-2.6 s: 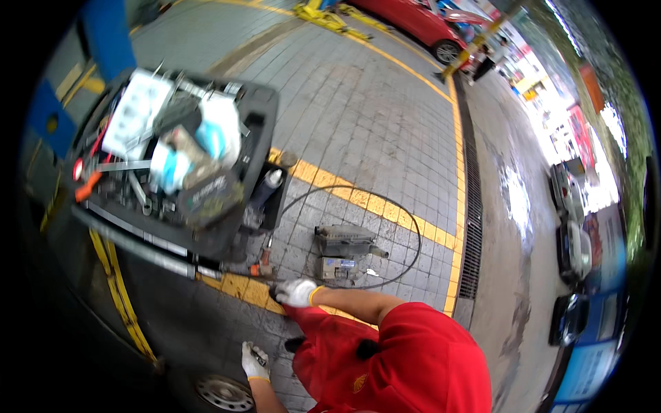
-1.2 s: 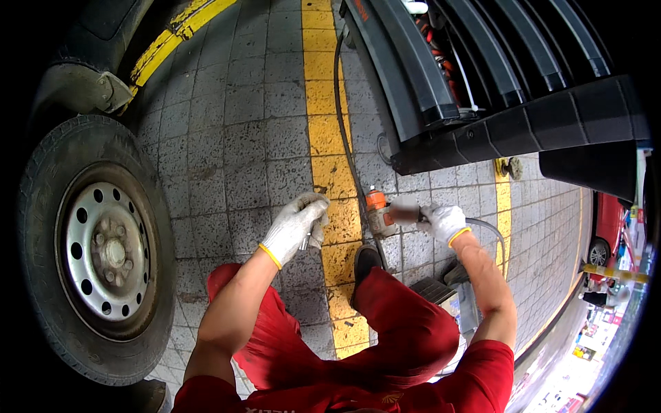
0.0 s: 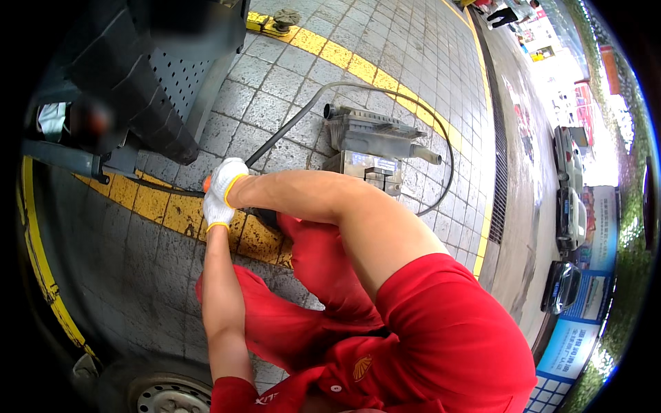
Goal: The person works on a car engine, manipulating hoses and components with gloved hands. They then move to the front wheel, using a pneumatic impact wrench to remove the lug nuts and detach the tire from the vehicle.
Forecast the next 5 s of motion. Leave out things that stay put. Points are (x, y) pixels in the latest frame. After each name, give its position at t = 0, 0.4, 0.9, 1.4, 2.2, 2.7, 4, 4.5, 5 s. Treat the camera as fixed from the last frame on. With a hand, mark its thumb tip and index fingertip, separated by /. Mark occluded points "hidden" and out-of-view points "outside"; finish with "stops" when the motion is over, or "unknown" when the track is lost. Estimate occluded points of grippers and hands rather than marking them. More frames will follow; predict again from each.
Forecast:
orange and gray pneumatic impact wrench: (210, 184) (214, 187) (233, 189) (223, 193) (197, 232) (176, 274) (174, 285) (182, 257) (186, 272)
black air hose: (284, 129) (359, 75) (441, 193) (439, 223) (210, 216) (171, 265) (183, 303) (192, 258) (217, 196)
chrome lug socket: hidden (226, 188) (228, 179) (209, 198) (177, 231) (166, 279) hidden (183, 260) (217, 248)
left hand: (233, 186)/(224, 178) (242, 187)/(220, 173) (235, 179)/(219, 168) (234, 186)/(216, 174) (187, 227)/(174, 225) (168, 274)/(158, 275) (168, 265)/(161, 276) (190, 267)/(177, 265) (218, 249)/(205, 254)
right hand: (214, 187)/(219, 181) (285, 123)/(286, 117) (448, 209)/(453, 216) (306, 176)/(308, 176) (181, 193)/(178, 182) (119, 237)/(114, 227) (161, 261)/(162, 249) (182, 226)/(170, 207) (171, 219)/(179, 213)

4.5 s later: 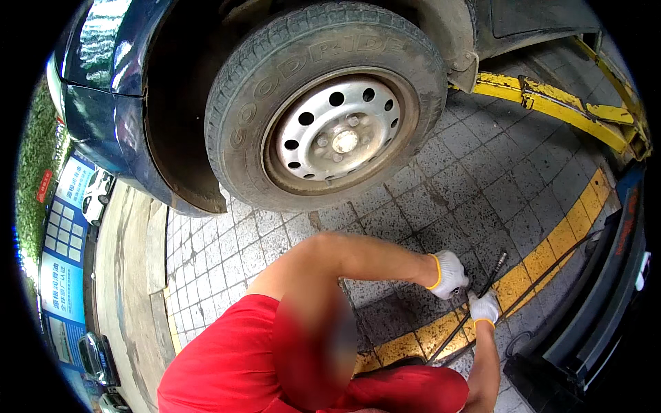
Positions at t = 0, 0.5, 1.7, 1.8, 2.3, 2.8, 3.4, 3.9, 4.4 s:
orange and gray pneumatic impact wrench: (458, 287) (444, 279) (449, 277) (445, 274) (444, 279) (435, 286) (452, 208) (453, 263) (477, 244)
black air hose: (456, 330) (470, 374) (448, 394) (453, 386) (448, 379) (413, 371) (444, 362) (448, 334) (455, 328)
chrome lug socket: (456, 293) (436, 326) hidden hidden hidden hidden hidden hidden hidden
left hand: (447, 296)/(457, 283) (435, 327)/(441, 310) (454, 281)/(459, 251) (441, 274)/(442, 243) (432, 285)/(437, 259) (418, 291)/(436, 263) (448, 213)/(455, 173) (463, 252)/(467, 237) (472, 231)/(475, 198)
right hand: (473, 294)/(494, 292) (491, 311)/(487, 315) (473, 342)/(463, 359) (469, 329)/(459, 349) (457, 316)/(446, 340) (422, 297)/(415, 296) (448, 228)/(468, 200) (453, 234)/(467, 215) (459, 241)/(467, 237)

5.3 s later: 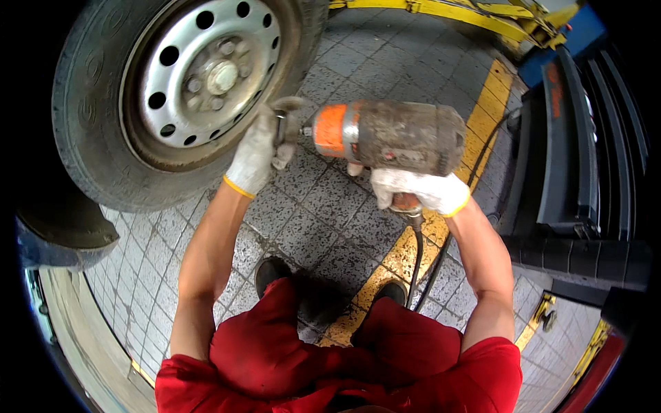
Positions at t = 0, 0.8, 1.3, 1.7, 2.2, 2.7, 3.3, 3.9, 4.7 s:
orange and gray pneumatic impact wrench: (393, 137) (353, 147) (331, 91) (319, 94) (321, 96) (308, 104) (331, 151) (313, 148) (304, 147)
black air hose: (417, 263) (397, 250) (364, 232) (345, 229) (330, 222) (348, 233) (421, 268) (400, 243) (354, 234)
chrome lug socket: (281, 128) (285, 91) (244, 47) (238, 50) (235, 49) (240, 59) (264, 140) (248, 121) (250, 107)
left hand: (267, 99)/(302, 113) (261, 66)/(283, 68) (252, 44)/(275, 43) (249, 44)/(269, 45) (243, 36)/(260, 42) (215, 46)/(241, 45) (258, 118)/(271, 126) (218, 105)/(250, 105) (204, 85)/(237, 90)
right hand: (382, 180)/(363, 155) (349, 153)/(350, 92) (305, 116)/(306, 99) (291, 120)/(292, 107) (291, 119)/(289, 130) (283, 135)/(283, 119) (330, 194)/(321, 162) (324, 152)/(310, 150) (304, 169)/(298, 150)

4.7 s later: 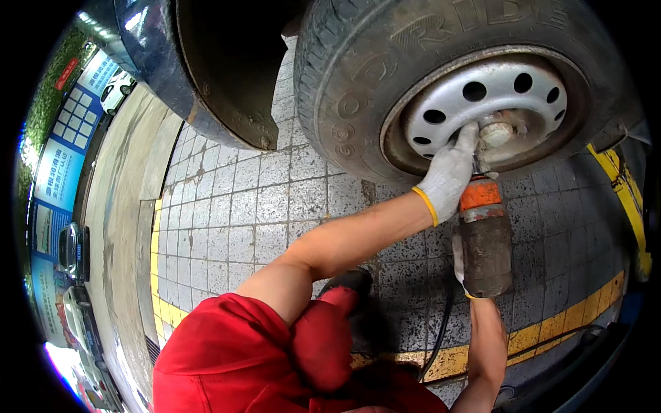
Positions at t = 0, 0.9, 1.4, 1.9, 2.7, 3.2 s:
orange and gray pneumatic impact wrench: (484, 237) (495, 258) (500, 264) (520, 232) (512, 228) (520, 236)
black air hose: (444, 322) (463, 353) (482, 368) (458, 329) (455, 324) (464, 337)
chrome lug socket: (476, 163) (471, 182) (465, 220) (505, 165) (504, 163) (508, 167)
left hand: (471, 117)/(483, 144) (463, 150)/(473, 166) (475, 195)/(472, 210) (502, 149)/(506, 160) (512, 137)/(510, 149) (514, 136)/(514, 149)
right hand: (460, 242)/(471, 225) (468, 270)/(473, 256) (480, 280)/(493, 268) (488, 230)/(496, 225) (480, 225)/(490, 212) (487, 239)/(497, 224)

